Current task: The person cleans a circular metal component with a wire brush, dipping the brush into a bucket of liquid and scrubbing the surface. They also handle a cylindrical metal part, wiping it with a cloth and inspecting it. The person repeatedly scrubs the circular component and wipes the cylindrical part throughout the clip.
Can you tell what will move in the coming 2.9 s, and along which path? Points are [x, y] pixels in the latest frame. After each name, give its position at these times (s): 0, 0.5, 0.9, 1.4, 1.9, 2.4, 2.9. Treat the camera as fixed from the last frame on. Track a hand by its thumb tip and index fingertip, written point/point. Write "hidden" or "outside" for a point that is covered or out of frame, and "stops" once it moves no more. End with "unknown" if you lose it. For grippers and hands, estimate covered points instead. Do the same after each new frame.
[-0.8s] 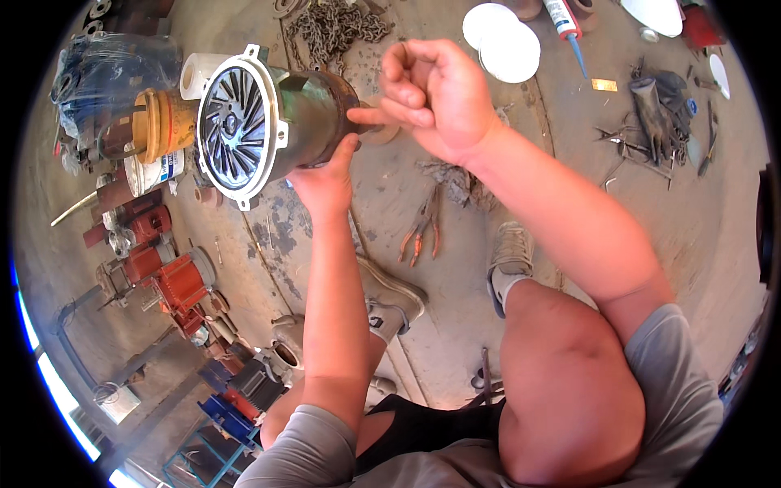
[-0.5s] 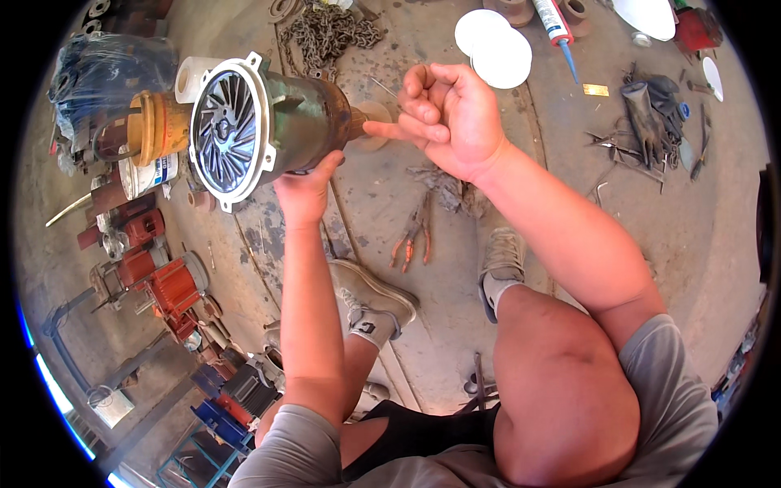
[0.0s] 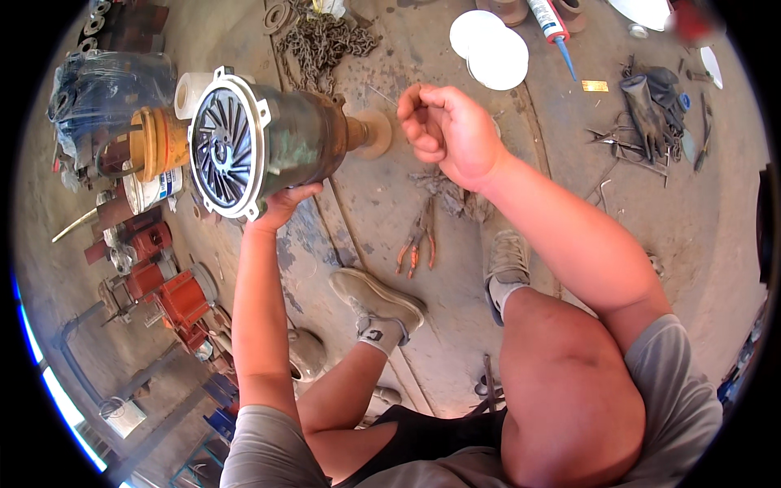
left hand: [320, 188]/[296, 147] [286, 174]/[273, 124] [283, 227]/[257, 176] [334, 439]/[293, 396] [327, 454]/[326, 397] [386, 381]/[412, 323] [416, 329]/[424, 306]
right hand: [425, 92]/[407, 112] [410, 83]/[387, 102] [440, 104]/[421, 119] [579, 224]/[571, 223] unknown

